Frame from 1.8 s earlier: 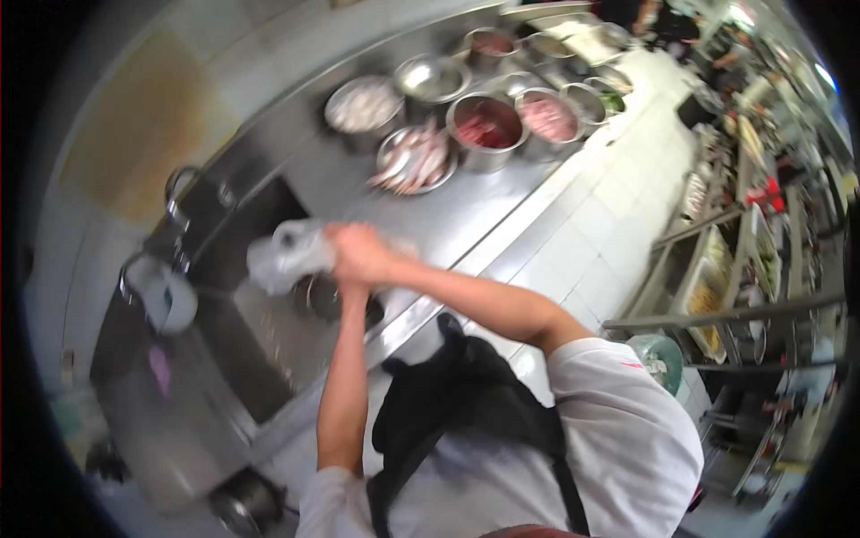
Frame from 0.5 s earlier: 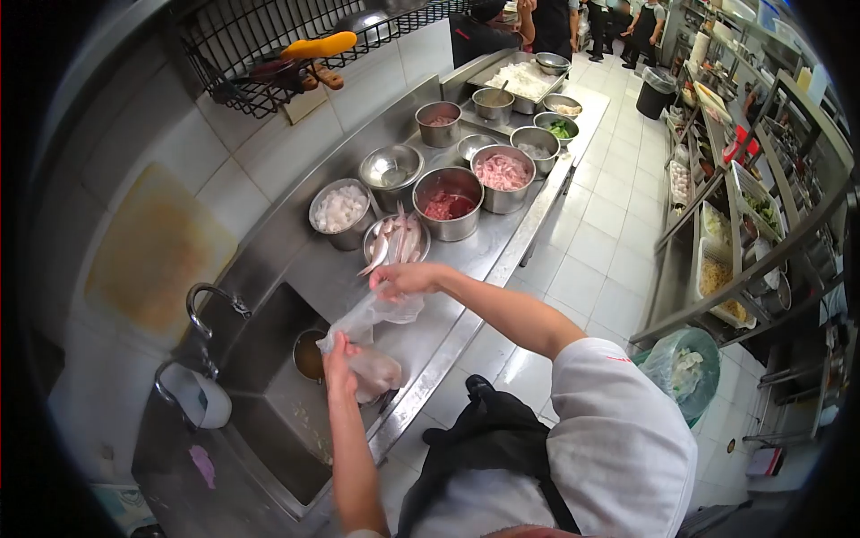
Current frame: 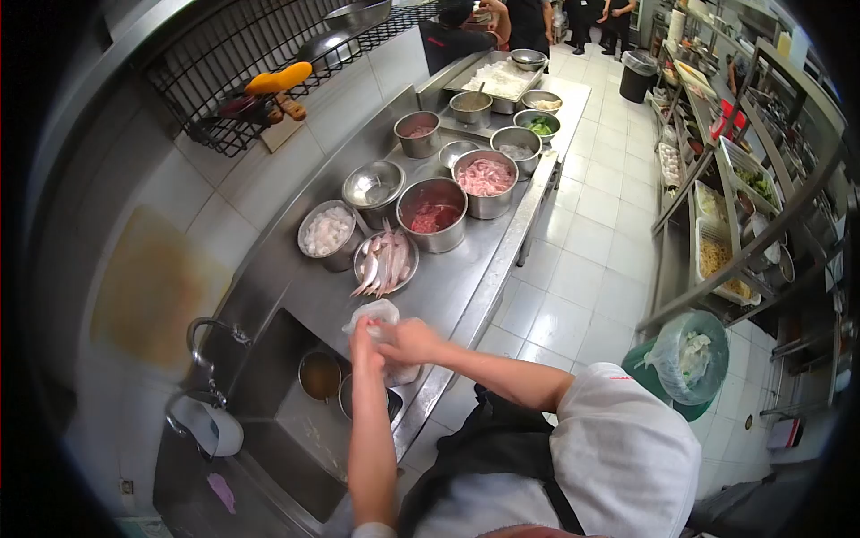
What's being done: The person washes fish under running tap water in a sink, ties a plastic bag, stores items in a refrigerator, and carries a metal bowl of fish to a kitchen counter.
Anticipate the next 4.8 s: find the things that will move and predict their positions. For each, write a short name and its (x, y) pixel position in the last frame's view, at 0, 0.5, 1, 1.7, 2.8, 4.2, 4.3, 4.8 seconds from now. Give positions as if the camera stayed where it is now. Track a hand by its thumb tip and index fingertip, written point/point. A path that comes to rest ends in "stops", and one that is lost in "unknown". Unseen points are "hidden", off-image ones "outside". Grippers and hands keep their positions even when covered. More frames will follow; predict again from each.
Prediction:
clear plastic bag of fish: (390, 352) (411, 344) (407, 343) (393, 330) (377, 353) outside outside outside
left hand: (361, 315)/(370, 320) (376, 349)/(376, 322) (383, 349)/(389, 338) (378, 341)/(378, 355) (370, 353)/(369, 351) outside outside outside/(520, 534)
right hand: (385, 344)/(384, 333) (384, 335)/(387, 329) (398, 284)/(393, 281) (385, 348)/(387, 351) (389, 354)/(378, 328) outside outside outside

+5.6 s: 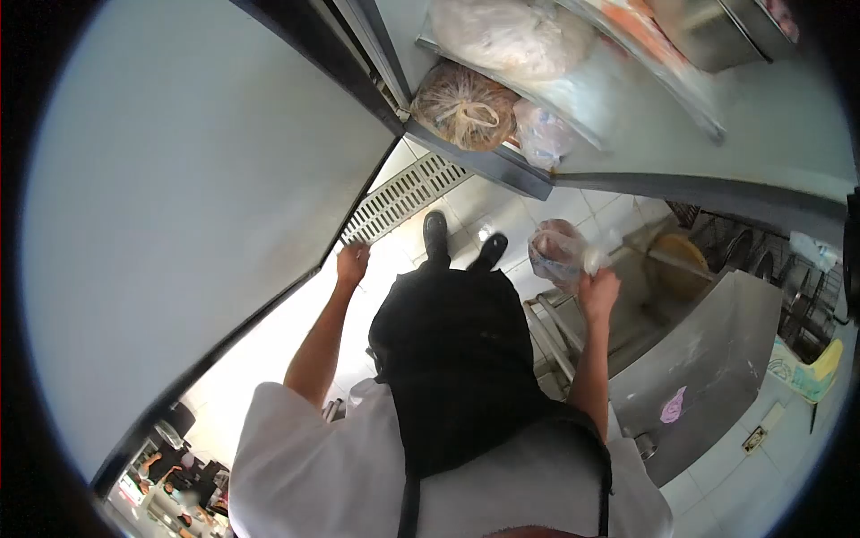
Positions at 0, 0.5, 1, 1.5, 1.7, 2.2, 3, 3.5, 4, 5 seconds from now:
clear plastic bag of fish: (560, 253) (571, 248) (590, 253) (596, 243) (586, 228) (494, 140) (477, 96) hidden hidden hidden
brown knotted plastic bag of food: (465, 108) (467, 110) (467, 110) (473, 119) (464, 157) (414, 225) (449, 175) (492, 114) (487, 108) (471, 105)
left hand: (366, 247)/(364, 245) (462, 110)/(464, 103) (465, 106)/(464, 102) (465, 119)/(456, 114) (449, 146)/(440, 144) (388, 234)/(382, 236) (422, 183)/(417, 171) (476, 106)/(469, 93) (477, 89)/(470, 80) (461, 77)/(457, 69)
right hand: (582, 275)/(591, 276) (595, 278)/(604, 278) (612, 285)/(616, 283) (610, 270)/(614, 272) (602, 253)/(605, 255) (514, 135)/(517, 133) (473, 230)/(469, 236) (487, 146)/(479, 142) (491, 128)/(483, 117) (491, 114)/(490, 116)

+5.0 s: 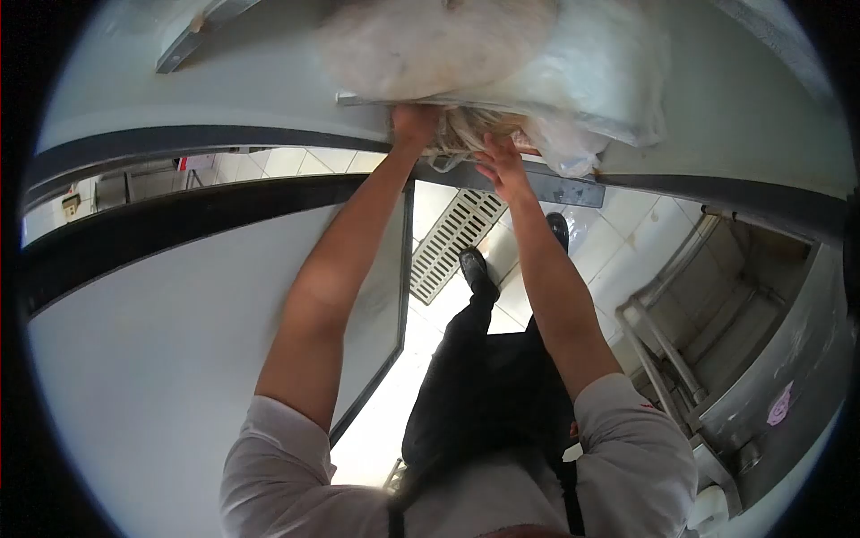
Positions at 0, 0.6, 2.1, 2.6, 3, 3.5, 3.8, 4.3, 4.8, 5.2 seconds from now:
brown knotted plastic bag of food: (464, 132) (447, 130) (456, 125) (455, 126) (456, 126) (461, 126) (458, 124) (447, 119) (446, 123) (445, 128)
left hand: (433, 105)/(426, 97) (418, 175)/(418, 172) (420, 135)/(419, 134) (424, 147)/(429, 140) (432, 139)/(434, 133) (433, 147)/(436, 143) (443, 151)/(440, 149) (425, 154)/(435, 148) (432, 154)/(437, 151) (438, 158)/(439, 155)
right hand: (487, 136)/(493, 134) (488, 137)/(489, 133) (508, 154)/(505, 152) (492, 159)/(487, 159) (499, 136)/(498, 133) (498, 154)/(499, 154) (464, 156)/(469, 159) (459, 124)/(459, 129) (455, 129)/(458, 135) (453, 141)/(459, 149)

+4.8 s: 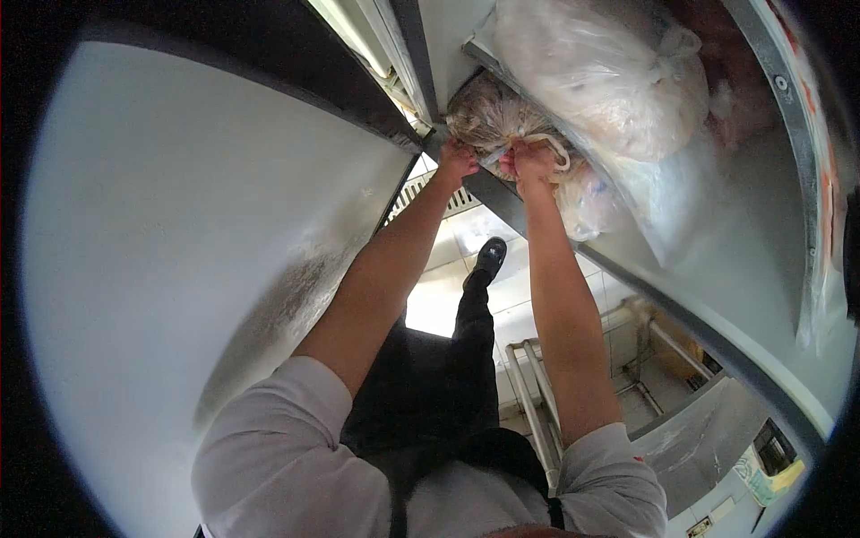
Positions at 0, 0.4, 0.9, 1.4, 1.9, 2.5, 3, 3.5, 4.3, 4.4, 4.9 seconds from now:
brown knotted plastic bag of food: (500, 124) (499, 129) (501, 135) (508, 142) (508, 142) hidden hidden hidden hidden hidden hidden
steel refrigerator door: (181, 229) (181, 229) (181, 229) (181, 229) (124, 424) outside (576, 470) (632, 7) stops
left hand: (463, 139)/(468, 139) (468, 147)/(467, 144) (459, 156)/(464, 157) (303, 396)/(301, 388) (278, 393)/(269, 378) (349, 436)/(351, 419) (322, 412)/(324, 402) (311, 406)/(315, 398) (281, 393)/(284, 387) (248, 374)/(251, 368) (164, 290)/(169, 287)
right hand: (511, 138)/(510, 145) (508, 151)/(507, 159) (503, 171)/(502, 173) (504, 182)/(497, 183) (503, 321)/(499, 312) outside (716, 470)/(728, 467) (487, 378)/(489, 377) (405, 220)/(411, 214) (417, 231)/(426, 226) (281, 168)/(289, 171)

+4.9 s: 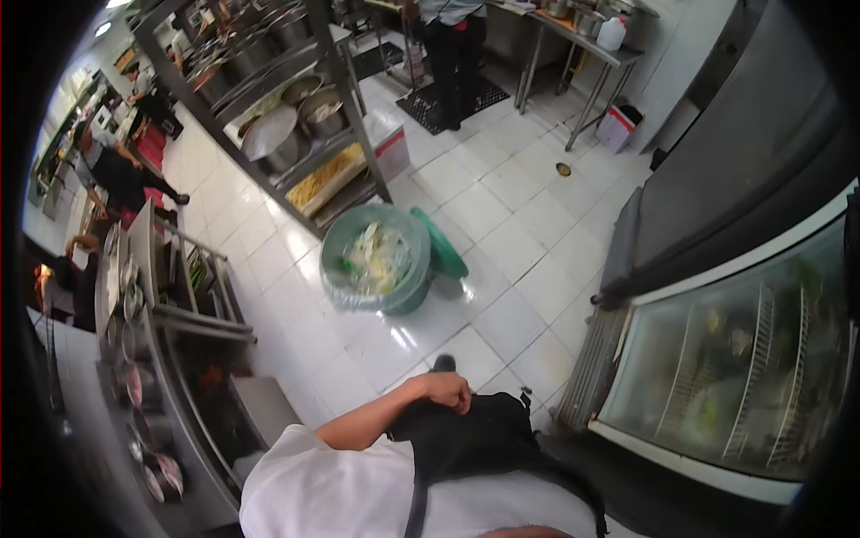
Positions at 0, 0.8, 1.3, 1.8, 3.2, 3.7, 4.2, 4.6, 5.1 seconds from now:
left hand: (462, 410)/(463, 411) (542, 222)/(544, 228) (507, 154)/(504, 156) (454, 131)/(453, 136) (476, 152)/(476, 158) (433, 156)/(436, 160) (467, 167)/(468, 170) (454, 159)/(455, 163) (508, 133)/(510, 140)
right hand: (541, 432)/(538, 434) (580, 214)/(576, 217) (562, 132)/(559, 137) (492, 77)/(493, 82) (388, 93)/(387, 96) (393, 98)/(395, 100) (393, 113)/(395, 117) (397, 113)/(398, 118) (424, 126)/(423, 127)

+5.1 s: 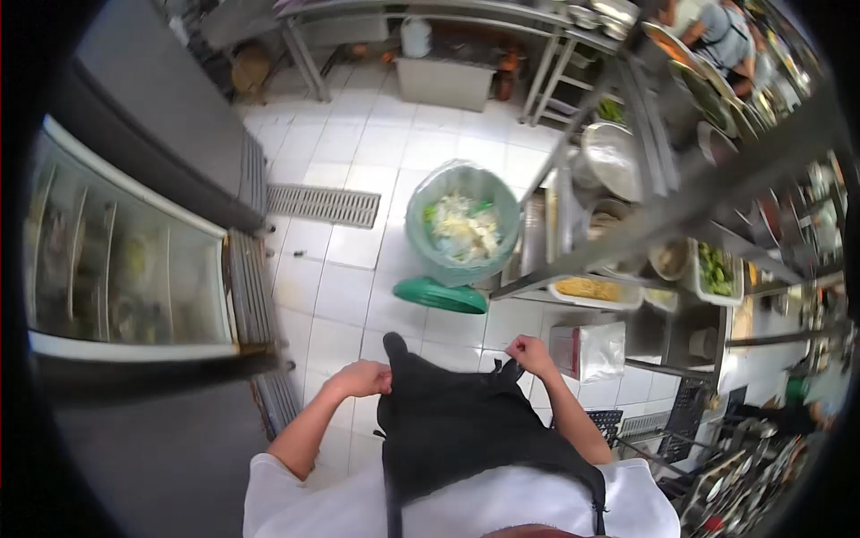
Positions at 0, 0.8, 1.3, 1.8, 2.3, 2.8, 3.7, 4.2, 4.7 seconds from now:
left hand: (387, 392)/(382, 388) (264, 315)/(269, 316) (268, 158)/(266, 160) (329, 65)/(327, 65) (391, 22)/(390, 20) outside unknown
right hand: (509, 350)/(513, 351) (326, 254)/(326, 257) (335, 138)/(335, 144) (368, 68)/(364, 72) (421, 13)/(420, 15) outside outside outside outside

